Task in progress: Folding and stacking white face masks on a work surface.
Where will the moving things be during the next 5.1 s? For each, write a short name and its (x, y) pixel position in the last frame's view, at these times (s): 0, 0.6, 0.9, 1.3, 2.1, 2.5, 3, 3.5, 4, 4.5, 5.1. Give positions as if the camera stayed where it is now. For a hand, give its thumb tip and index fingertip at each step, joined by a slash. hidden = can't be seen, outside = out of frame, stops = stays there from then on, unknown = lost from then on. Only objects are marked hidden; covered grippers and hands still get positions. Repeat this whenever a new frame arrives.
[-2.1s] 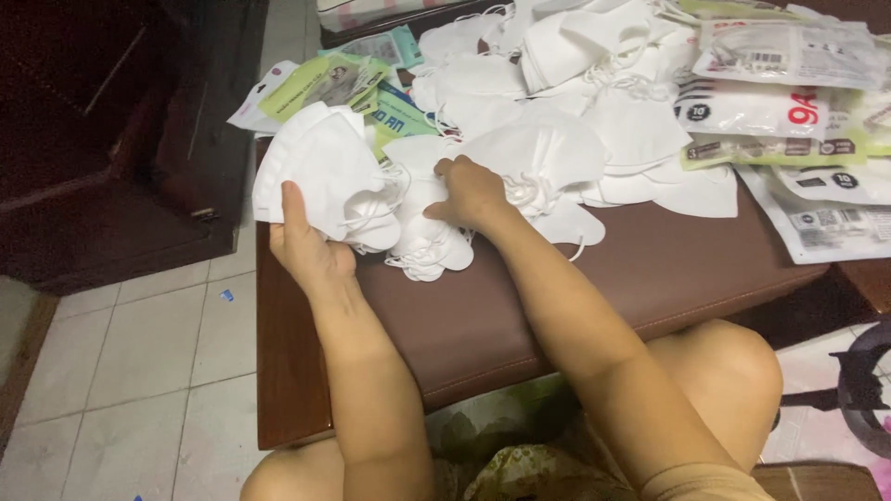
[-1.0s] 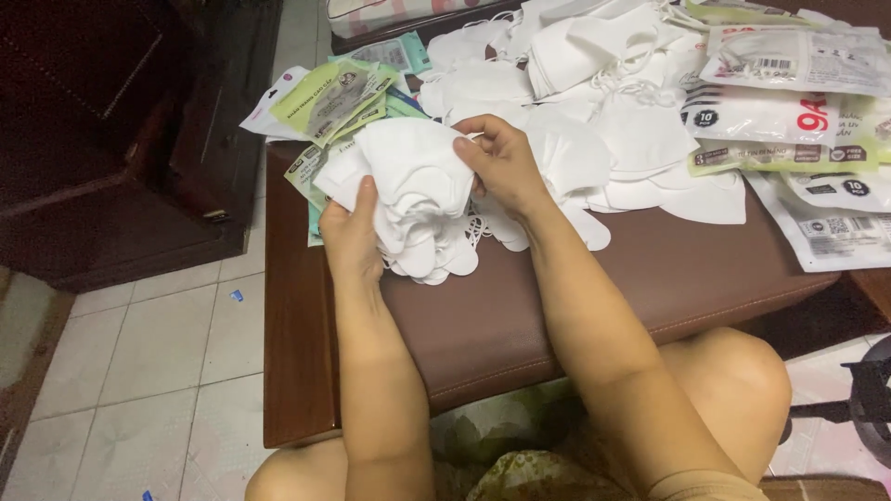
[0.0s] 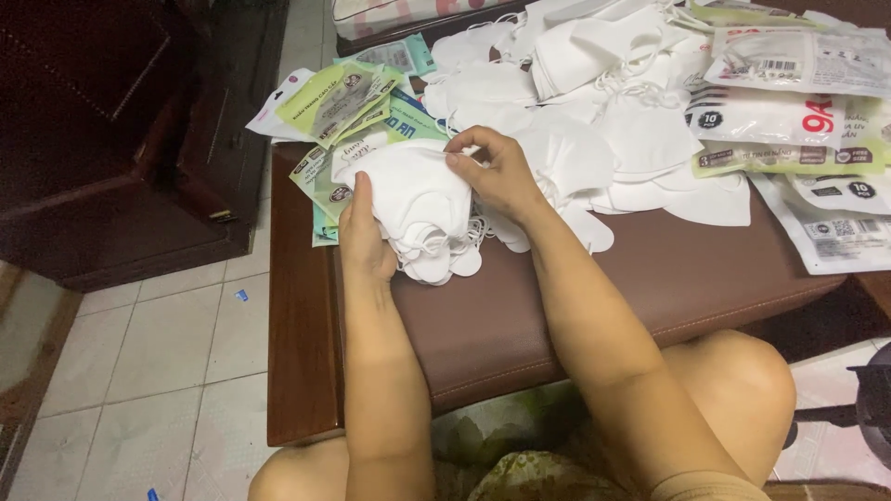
stack of white face masks: (406, 192) (411, 193) (351, 181) (348, 182) (409, 194) (403, 200) (409, 201) (416, 200) (416, 194) (327, 177) (318, 177)
white face mask: hidden hidden (438, 204) (436, 197) (511, 96) (421, 152) (423, 163) (417, 191) (423, 176) hidden hidden
left hand: (360, 168)/(388, 170) (392, 168)/(394, 169) (314, 177)/(324, 174) (310, 181)/(316, 180) (390, 181)/(382, 180) (388, 175)/(392, 167) (367, 185)/(368, 179) (376, 167)/(385, 167) (392, 171)/(333, 149) (310, 192)/(299, 181) (310, 189)/(299, 177)
right hand: (448, 156)/(450, 147) (450, 149)/(452, 139) (445, 188)/(447, 161) (452, 209)/(457, 185) (531, 107)/(514, 92) (458, 151)/(464, 166) (464, 144)/(464, 140) (444, 172)/(451, 150) (428, 160)/(437, 146) (431, 179)/(434, 157) (436, 181)/(437, 167)

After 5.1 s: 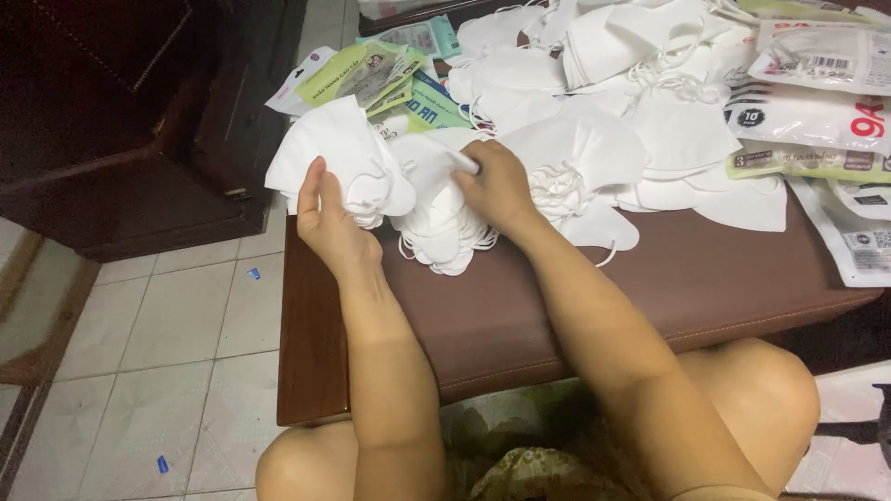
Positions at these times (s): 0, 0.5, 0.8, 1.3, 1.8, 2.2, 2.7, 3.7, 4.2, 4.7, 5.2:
stack of white face masks: (338, 160) (366, 159) (342, 161) (342, 168) (391, 175) (356, 176) (345, 172) (412, 178) (408, 168) (415, 179) (353, 168)
white face mask: (434, 167) (431, 131) hidden hidden hidden hidden hidden hidden hidden hidden hidden
white face mask: hidden hidden (435, 181) (439, 162) (404, 169) hidden hidden hidden hidden hidden hidden
white face mask: hidden hidden hidden hidden hidden (439, 186) (443, 182) (431, 173) (494, 89) (430, 178) hidden
left hand: (329, 172)/(319, 159) (357, 153)/(366, 148) (338, 170)/(321, 167) (328, 183)/(282, 154) (358, 151)/(345, 133) (343, 178)/(261, 159) (339, 183)/(332, 163) (376, 154)/(399, 156) (357, 157)/(385, 159) (405, 163)/(399, 162) (323, 165)/(324, 168)
right hand: (456, 169)/(458, 156) (470, 136)/(479, 131) (437, 180)/(437, 147) (470, 161)/(456, 141) (438, 199)/(417, 172) (446, 200)/(445, 157) (472, 145)/(477, 131) (475, 143)/(482, 126) (532, 101)/(531, 104) (470, 144)/(468, 144) (457, 195)/(466, 152)

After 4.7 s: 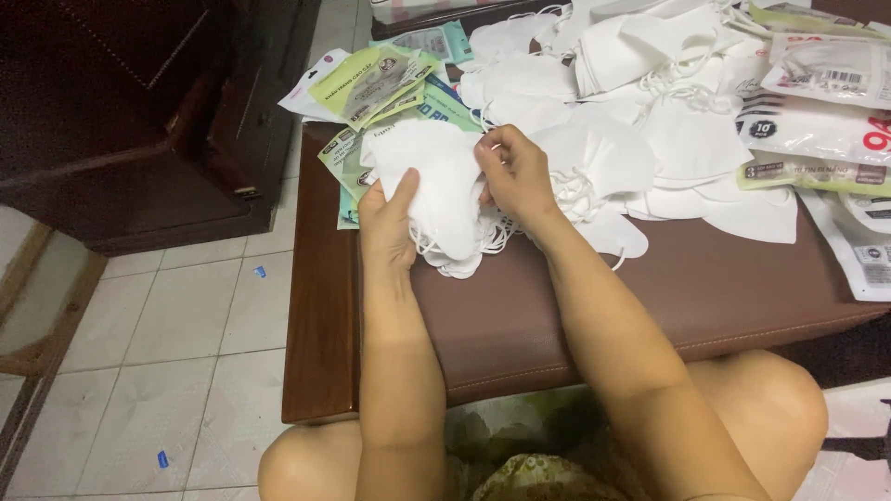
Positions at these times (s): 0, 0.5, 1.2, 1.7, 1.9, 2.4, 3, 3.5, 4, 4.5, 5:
stack of white face masks: (425, 181) (364, 169) (372, 169) (358, 167) (414, 179) (368, 171) (378, 171) (392, 175) (382, 176) (354, 171) (356, 175)
white face mask: hidden (450, 182) (456, 173) (466, 125) (428, 161) hidden hidden hidden hidden hidden hidden
white face mask: hidden hidden hidden hidden hidden (450, 195) (460, 171) (446, 142) (388, 165) hidden hidden
left hand: (416, 165)/(409, 164) (335, 164)/(336, 168) (348, 163)/(346, 166) (343, 160)/(336, 161) (382, 148)/(390, 150) (347, 161)/(338, 166) (368, 183)/(367, 162) (374, 155)/(380, 158) (356, 163)/(354, 164) (305, 172)/(321, 174) (321, 164)/(332, 174)
right hand: (480, 148)/(479, 148) (465, 199)/(476, 156) (468, 200)/(480, 170) (501, 131)/(506, 119) (462, 162)/(468, 139) (462, 219)/(456, 185) (487, 169)/(478, 161) (483, 151)/(479, 140) (453, 166)/(448, 156) (461, 213)/(472, 177) (466, 201)/(485, 160)

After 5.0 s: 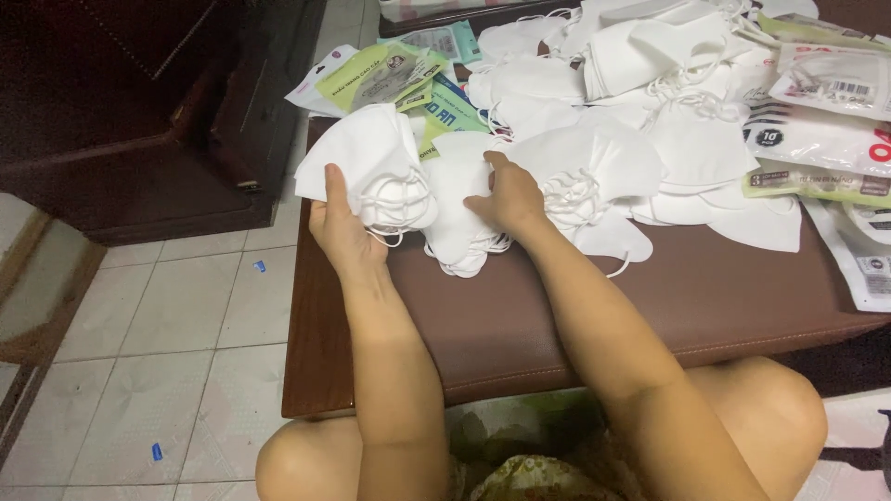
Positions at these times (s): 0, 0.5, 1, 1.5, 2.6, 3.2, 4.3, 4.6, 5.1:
stack of white face masks: (365, 170) (371, 169) (422, 184) (442, 186) (337, 166) (352, 162) (352, 162) (353, 162) (406, 182)
white face mask: (457, 184) (469, 159) (457, 151) (450, 171) hidden hidden hidden hidden hidden
white face mask: hidden hidden hidden hidden hidden hidden (458, 192) (462, 192) (461, 158)
left hand: (331, 158)/(341, 169) (349, 161)/(344, 165) (410, 175)/(382, 130) (409, 182)/(399, 133) (340, 159)/(348, 158) (315, 167)/(321, 168) (321, 159)/(329, 170) (323, 158)/(330, 165) (383, 163)/(378, 165)
right hand: (472, 200)/(492, 159) (514, 141)/(519, 134) (509, 136)/(512, 133) (494, 145)/(497, 145) (487, 155)/(488, 150) (473, 168)/(477, 160) (475, 201)/(489, 160) (483, 174)/(484, 171) (514, 130)/(513, 129)

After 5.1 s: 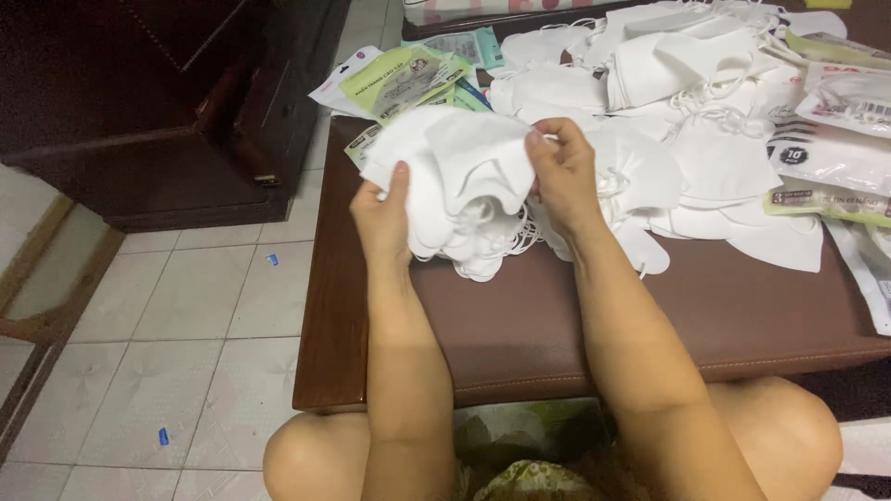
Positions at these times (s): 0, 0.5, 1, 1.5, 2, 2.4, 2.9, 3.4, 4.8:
stack of white face masks: (425, 181) (396, 168) (393, 169) (396, 166) (393, 166) (387, 165) (454, 190) (387, 165) (371, 170)
white face mask: hidden (482, 201) (482, 201) (483, 194) (479, 190) (483, 184) (465, 174) hidden hidden
left hand: (403, 161)/(397, 163) (367, 161)/(372, 166) (362, 160)/(364, 167) (366, 157)/(366, 165) (363, 156)/(362, 162) (358, 156)/(355, 160) (444, 159)/(439, 163) (350, 158)/(357, 170) (334, 170)/(342, 174)
right hand: (534, 134)/(533, 133) (503, 169)/(505, 154) (495, 210)/(503, 173) (498, 189)/(503, 181) (487, 211)/(500, 175) (511, 172)/(514, 156) (498, 168)/(503, 149) (484, 219)/(495, 182) (483, 215)/(500, 172)

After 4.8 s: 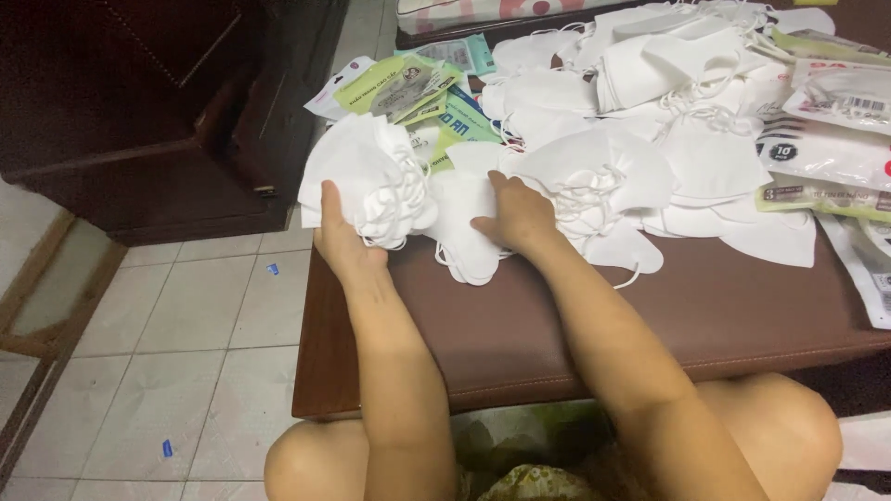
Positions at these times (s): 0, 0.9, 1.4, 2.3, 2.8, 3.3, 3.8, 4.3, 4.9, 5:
stack of white face masks: (365, 178) (435, 194) (439, 202) (366, 177) (363, 176) (389, 177) (435, 190) (434, 192) (451, 188) (448, 185)
white face mask: (464, 212) (471, 189) (460, 198) (363, 173) hidden hidden hidden hidden hidden hidden
white face mask: hidden hidden hidden (468, 207) (470, 206) (486, 168) (470, 186) (472, 199) (469, 169) (465, 165)
left hand: (328, 179)/(337, 183) (435, 162)/(418, 167) (436, 161)/(427, 166) (330, 175)/(339, 181) (327, 175)/(330, 182) (373, 166)/(362, 175) (395, 152)/(415, 162) (411, 154)/(415, 164) (441, 157)/(425, 162) (436, 163)/(418, 165)
right hand: (479, 219)/(494, 177) (483, 182)/(499, 149) (476, 186)/(486, 156) (470, 227)/(499, 179) (478, 205)/(491, 179) (499, 155)/(514, 157) (477, 170)/(486, 169) (488, 179)/(488, 178) (494, 163)/(499, 163) (496, 159)/(496, 163)

